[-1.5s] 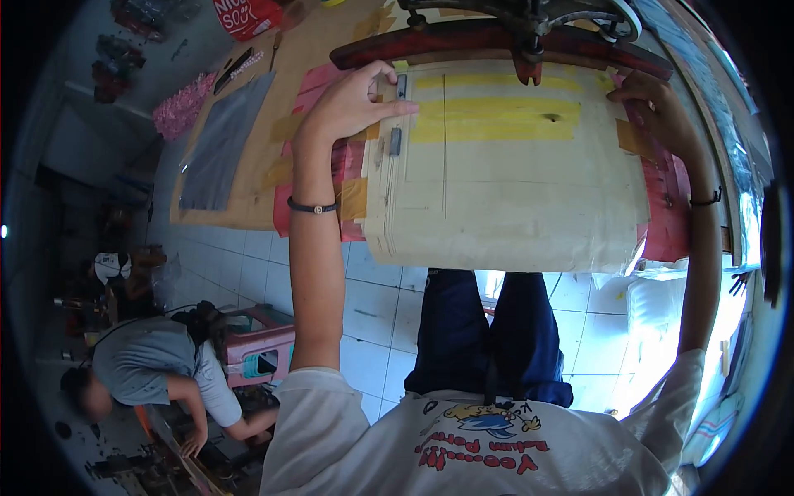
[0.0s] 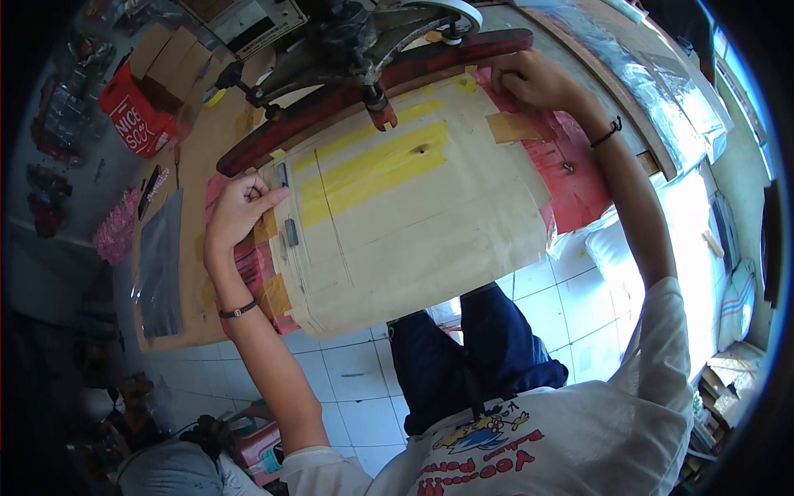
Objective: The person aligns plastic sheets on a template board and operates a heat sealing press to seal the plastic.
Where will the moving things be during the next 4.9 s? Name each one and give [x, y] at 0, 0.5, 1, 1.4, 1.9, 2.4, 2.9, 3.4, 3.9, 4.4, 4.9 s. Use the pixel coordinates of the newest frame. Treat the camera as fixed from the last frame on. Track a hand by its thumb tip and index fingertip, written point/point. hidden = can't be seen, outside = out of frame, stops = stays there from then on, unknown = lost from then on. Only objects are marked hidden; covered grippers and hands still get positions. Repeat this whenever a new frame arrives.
left hand: [284, 192]/[266, 201] [284, 193]/[267, 206] [286, 195]/[266, 207] [286, 196]/[267, 207] [287, 198]/[268, 209] [289, 195]/[269, 206] [288, 192]/[256, 217] [290, 191]/[256, 216] [289, 192]/[259, 215] [291, 191]/[261, 215] [292, 184]/[290, 162]
right hand: [508, 77]/[505, 86] [502, 86]/[494, 92] [507, 103]/[503, 117] [514, 112]/[520, 127] [512, 109]/[517, 125] [507, 103]/[516, 120] [508, 102]/[517, 120] [506, 102]/[503, 116] [506, 93]/[485, 95] [506, 96]/[481, 94] [475, 117]/[457, 90]

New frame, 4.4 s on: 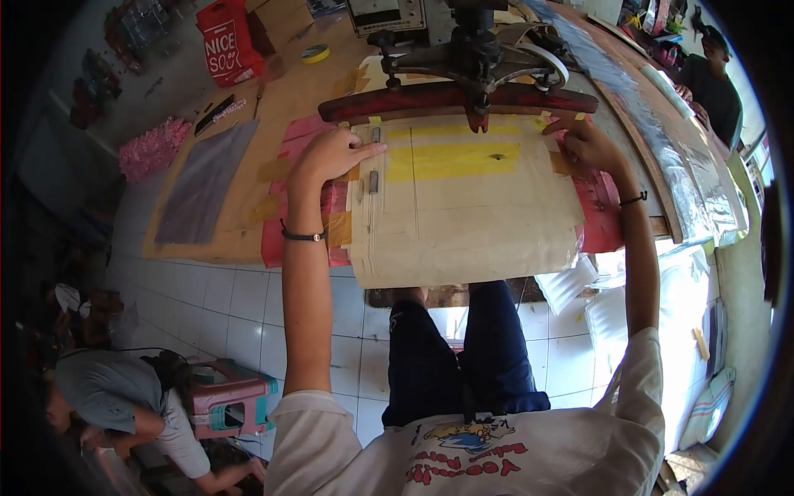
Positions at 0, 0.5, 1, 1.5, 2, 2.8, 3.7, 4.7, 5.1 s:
clear plastic sheet: [475, 196] [475, 194] [471, 199] [477, 214] [465, 232] [484, 215] [481, 198] [475, 197] [472, 198]
left hand: [382, 151]/[343, 162] [386, 146]/[387, 130] [391, 147]/[389, 131] [400, 145]/[391, 134] [416, 164]/[401, 149] [428, 174]/[415, 146] [413, 155]/[417, 147] [404, 137]/[390, 143] [404, 143]/[381, 141]
right hand: [568, 141]/[550, 135] [543, 148]/[535, 125] [532, 154]/[528, 125] [526, 179]/[517, 160] [534, 171]/[532, 136] [554, 151]/[559, 142] [561, 141]/[555, 133] [551, 134]/[554, 131] [552, 143]/[546, 134]

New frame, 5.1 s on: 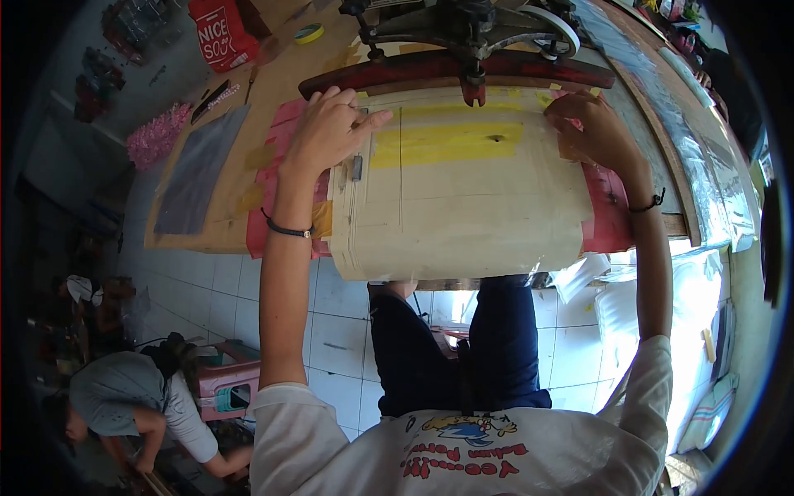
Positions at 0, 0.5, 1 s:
left hand: [389, 123]/[367, 122] [420, 148]/[414, 116] [427, 153]/[411, 114]
right hand: [560, 123]/[554, 114] [533, 146]/[527, 111] [530, 134]/[527, 107]

